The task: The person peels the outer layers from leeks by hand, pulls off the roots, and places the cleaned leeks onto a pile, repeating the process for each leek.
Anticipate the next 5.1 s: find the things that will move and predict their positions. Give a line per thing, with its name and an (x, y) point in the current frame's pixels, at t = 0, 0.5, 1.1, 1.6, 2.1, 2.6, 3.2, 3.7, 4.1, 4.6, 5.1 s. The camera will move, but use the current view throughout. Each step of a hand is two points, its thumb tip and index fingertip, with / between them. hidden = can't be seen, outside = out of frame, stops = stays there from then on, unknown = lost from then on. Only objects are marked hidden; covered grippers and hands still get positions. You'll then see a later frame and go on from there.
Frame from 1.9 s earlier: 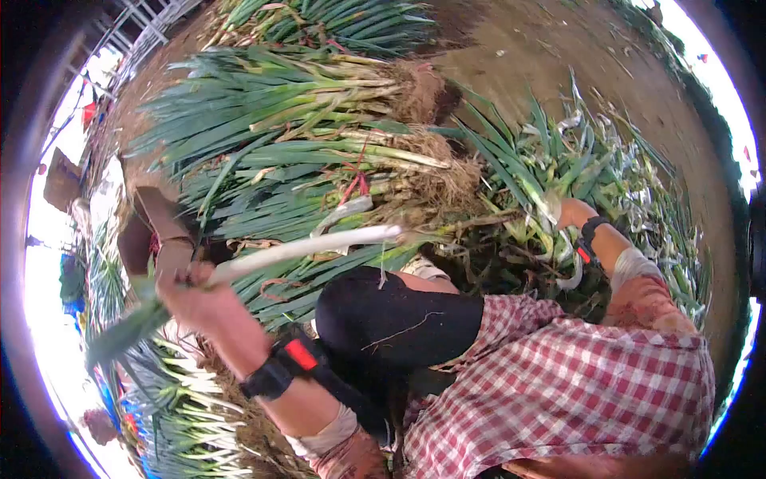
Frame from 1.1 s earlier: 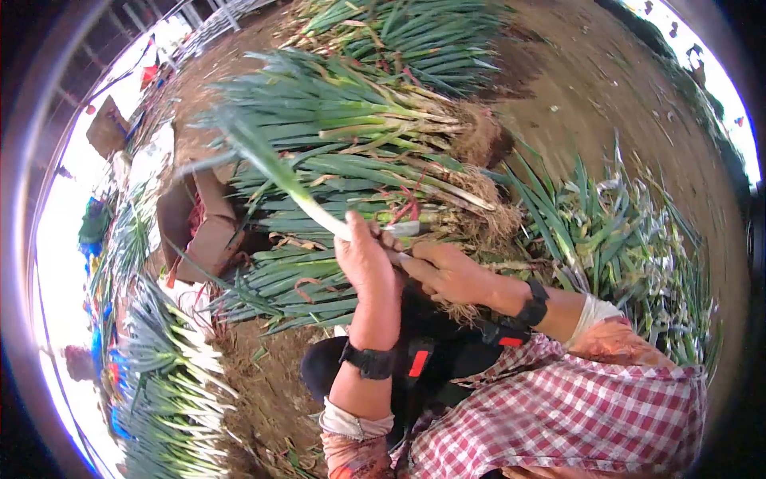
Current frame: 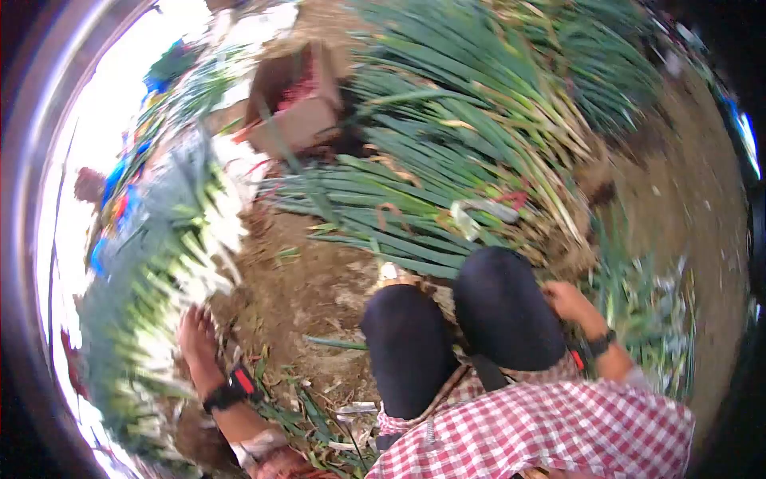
leek: hidden (506, 252) (519, 247) (536, 184) (506, 165) (458, 152) (472, 161) (438, 157) (470, 169) (462, 172) (513, 189)
left hand: (187, 311)/(193, 303) (351, 176)/(350, 161) (490, 186)/(489, 190) (536, 150)/(526, 145) (501, 128)/(492, 121) (422, 94)/(421, 100) (432, 119)/(425, 123) (392, 96)/(395, 106) (418, 90)/(415, 115) (415, 84)/(423, 97) (520, 113)/(528, 118)
right hand: (541, 297)/(544, 296) (513, 274)/(518, 265) (524, 257)/(527, 262) (553, 208)/(557, 185) (528, 193)/(528, 178) (632, 282)/(641, 276) (513, 209)/(508, 193) (625, 262)/(625, 263) (531, 208)/(545, 193) (526, 194)/(527, 198) (542, 215)/(544, 214)

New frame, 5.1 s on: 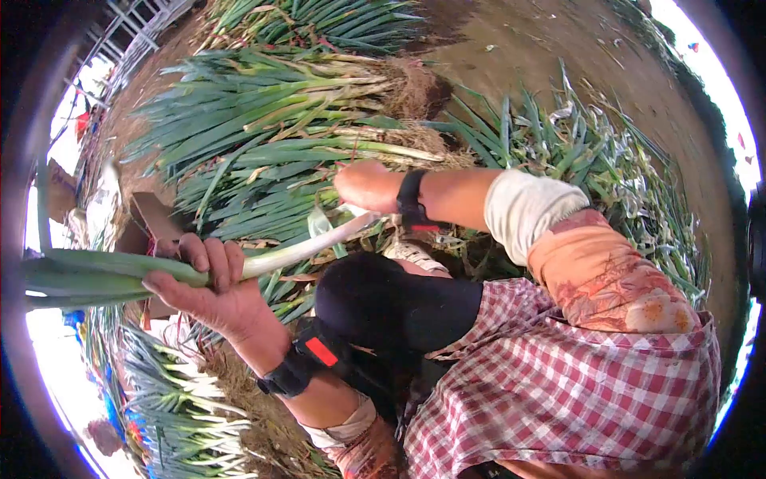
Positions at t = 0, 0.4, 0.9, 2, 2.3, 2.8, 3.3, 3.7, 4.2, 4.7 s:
leek: (245, 267) (225, 287) (211, 273) hidden hidden hidden hidden hidden hidden hidden
leek: hidden hidden hidden hidden hidden (369, 212) (372, 212) (411, 147) (377, 135) (378, 118)
left hand: (143, 289)/(170, 247) (111, 317)/(133, 287) (149, 287)/(165, 259) (197, 434)/(199, 427) (148, 383)/(148, 357) (203, 289)/(204, 276) (230, 262)/(235, 253) (287, 231)/(296, 228) (357, 132)/(364, 143) (401, 194)/(396, 200)
right hand: (355, 198)/(359, 193) (501, 151)/(504, 152) (371, 239)/(371, 218) (443, 243)/(448, 233) (421, 248)/(424, 239) (404, 211)/(398, 200) (390, 219)/(393, 209) (450, 166)/(438, 166) (429, 162)/(419, 186) (445, 172)/(434, 196)

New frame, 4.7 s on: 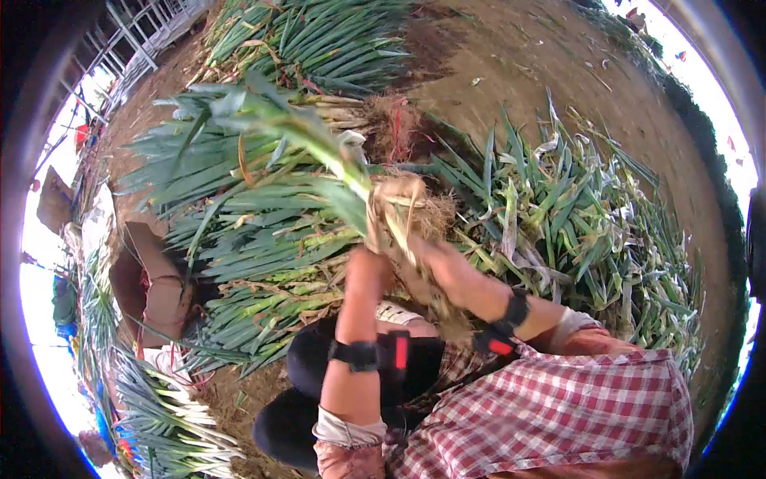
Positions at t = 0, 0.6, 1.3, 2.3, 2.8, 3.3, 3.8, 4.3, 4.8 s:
leek: (353, 177) (332, 214) (338, 180) (323, 206) (354, 195) (316, 226) (295, 231) (286, 225) (266, 238)
left hand: (377, 250)/(373, 255) (301, 208)/(329, 202) (425, 290)/(441, 278) (325, 215)/(323, 213) (441, 266)/(441, 256) (337, 219)/(340, 218) (302, 216)/(304, 222) (287, 209)/(293, 212) (269, 224)/(263, 220)
right hand: (413, 239)/(403, 260) (467, 280)/(450, 320) (441, 233)/(430, 274) (432, 272)/(437, 303) (434, 235)/(419, 236) (394, 250)/(383, 229) (461, 291)/(464, 287) (441, 245)/(431, 238) (503, 298)/(509, 297)

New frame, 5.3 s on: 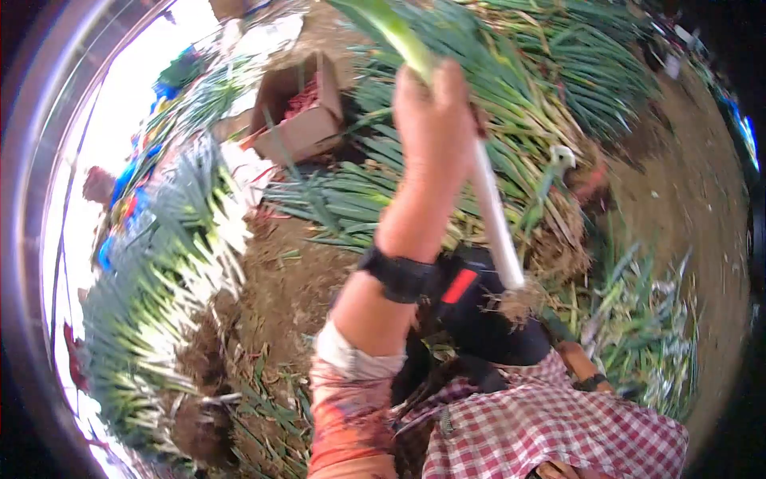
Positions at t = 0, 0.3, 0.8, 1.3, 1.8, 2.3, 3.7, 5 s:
leek: (437, 81) (182, 165) hidden hidden hidden hidden hidden hidden
leek: hidden hidden hidden (462, 241) (454, 245) (510, 215) (536, 175) (582, 162)
left hand: (442, 65)/(441, 71) (172, 202)/(167, 196) (287, 211)/(297, 202) (413, 156)/(416, 157) (422, 158)/(423, 160) (488, 200)/(483, 220) (529, 200)/(538, 206) (565, 285)/(567, 275)
right hand: (554, 351)/(557, 351) (555, 350)/(560, 352) (538, 338)/(539, 338) (504, 259)/(506, 256) (486, 272)/(492, 260) (556, 262)/(548, 268) (620, 268)/(600, 277) (621, 255)/(604, 268)

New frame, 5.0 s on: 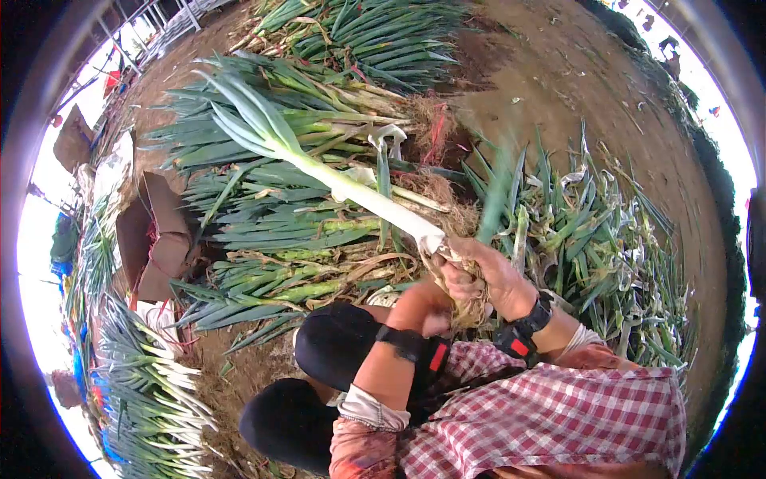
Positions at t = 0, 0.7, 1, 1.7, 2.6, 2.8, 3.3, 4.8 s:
leek: (341, 184) (337, 210) (350, 190) (337, 193) (339, 189) (331, 212) (323, 212) (121, 411)
left hand: (443, 273)/(441, 261) (315, 207)/(318, 210) (341, 202)/(342, 204) (338, 205)/(360, 207) (351, 210)/(368, 212) (335, 209)/(352, 210) (325, 214)/(338, 211) (117, 419)/(123, 415)
right hand: (459, 240)/(446, 265) (465, 271)/(456, 292) (473, 248)/(464, 269) (447, 236)/(447, 267) (433, 231)/(425, 251) (402, 255)/(411, 261) (387, 241)/(371, 245) (485, 314)/(490, 311)

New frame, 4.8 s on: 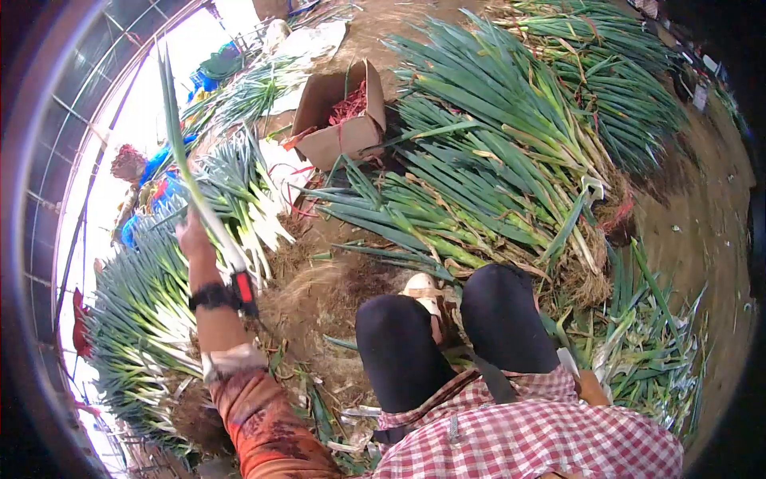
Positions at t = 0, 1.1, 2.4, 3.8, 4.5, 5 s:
leek: hidden (483, 250) (470, 200) (462, 180) (517, 129) (548, 195)
left hand: (197, 203)/(204, 207) (449, 167)/(453, 174) (487, 160)/(495, 169) (541, 186)/(531, 186) (565, 116)/(563, 130) (563, 195)/(565, 199)
right hand: (571, 367)/(573, 368) (515, 260)/(516, 252) (560, 266)/(560, 250) (562, 274)/(565, 277) (617, 278)/(609, 269) (596, 317)/(600, 306)

